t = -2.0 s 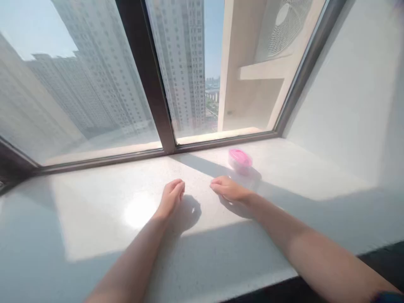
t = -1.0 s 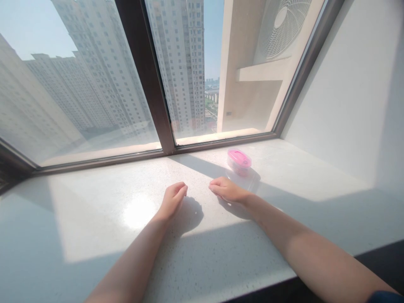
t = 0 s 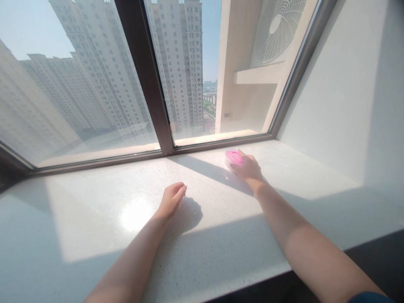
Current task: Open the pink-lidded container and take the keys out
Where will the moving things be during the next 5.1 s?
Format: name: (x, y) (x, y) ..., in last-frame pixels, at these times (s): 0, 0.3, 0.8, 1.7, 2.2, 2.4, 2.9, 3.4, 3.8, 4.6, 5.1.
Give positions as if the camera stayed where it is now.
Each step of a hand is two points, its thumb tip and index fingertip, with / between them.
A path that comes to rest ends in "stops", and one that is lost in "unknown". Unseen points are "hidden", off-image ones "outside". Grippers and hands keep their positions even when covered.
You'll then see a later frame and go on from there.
clear plastic container with pink-handled lid: (235, 161) (235, 161) (208, 174) (197, 191) (195, 192) (195, 192) (190, 194) (190, 196) (190, 198) (188, 198) (193, 200)
pink oval tray: (235, 157) (235, 158) (208, 172) (197, 189) (195, 188) (195, 189) (190, 190) (189, 192) (190, 194) (188, 194) (193, 195)
left hand: (185, 188)/(182, 198) (185, 189)/(182, 198) (186, 183)/(183, 178) (194, 195)/(194, 178) (193, 187)/(195, 180) (194, 187)/(196, 179) (184, 180)/(184, 174) (188, 184)/(195, 184) (188, 187)/(195, 187) (186, 186)/(193, 187) (190, 186)/(196, 187)
right hand: (233, 164)/(239, 151) (235, 164)/(234, 155) (213, 183)/(207, 167) (208, 196)/(195, 182) (201, 194)/(191, 186) (200, 198)/(191, 189) (195, 201)/(190, 195) (195, 203)/(189, 193) (196, 203)/(189, 197) (196, 199)/(188, 199) (200, 192)/(192, 190)

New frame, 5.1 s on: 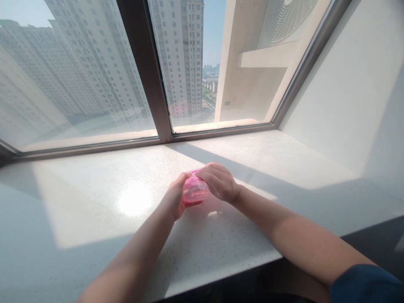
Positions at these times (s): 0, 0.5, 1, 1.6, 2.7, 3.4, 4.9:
clear plastic container with pink-handled lid: (195, 189) (196, 179) (199, 178) (200, 173) (199, 172) (194, 168) (212, 165)
pink oval tray: (195, 183) (204, 170) (211, 170) (212, 168) (214, 171) (209, 171) (196, 165)
bunch of metal keys: hidden hidden hidden (195, 180) hidden hidden (211, 172)
left hand: (191, 174)/(196, 175) (189, 169)/(193, 167) (191, 168)/(196, 166) (203, 186)/(199, 165) (200, 182)/(197, 166) (198, 182)/(193, 165) (180, 175)/(183, 175)
right hand: (203, 180)/(194, 178) (204, 188)/(199, 162) (206, 185)/(199, 166) (211, 174)/(203, 161) (208, 177)/(205, 160) (209, 168)/(215, 176) (221, 152)/(219, 161)

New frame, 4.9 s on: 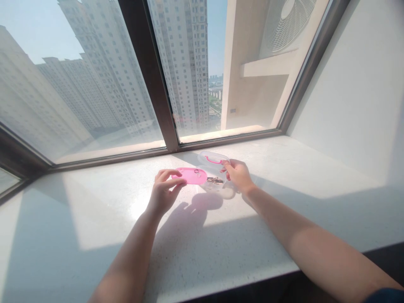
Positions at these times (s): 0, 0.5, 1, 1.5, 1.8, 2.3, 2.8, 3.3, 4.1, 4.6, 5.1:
clear plastic container with pink-handled lid: (216, 173) (215, 172) (214, 173) (214, 175) (213, 174) (209, 176) (187, 177) (148, 177) (139, 164) (155, 155) (163, 156)
pink oval tray: (190, 176) (164, 187) (150, 184) (135, 174) (139, 189) stops
bunch of metal keys: (215, 180) (214, 176) (213, 177) (213, 178) (213, 179) (209, 180) (184, 183) (153, 183) (159, 185) stops
left hand: (185, 184)/(188, 183) (162, 186)/(162, 189) (144, 182)/(145, 184) (137, 179)/(136, 181) (136, 192)/(138, 193) (155, 178)/(152, 182) (172, 172)/(176, 173) (150, 175)/(136, 165) (121, 164)/(129, 168) (142, 150)/(144, 158) (149, 153)/(148, 164)
right hand: (224, 161)/(222, 170) (227, 158)/(224, 165) (226, 159)/(225, 168) (225, 159)/(226, 169) (224, 161)/(224, 170) (220, 162)/(220, 171) (209, 174)/(206, 170) (212, 174)/(210, 172) (211, 175)/(210, 175) stops

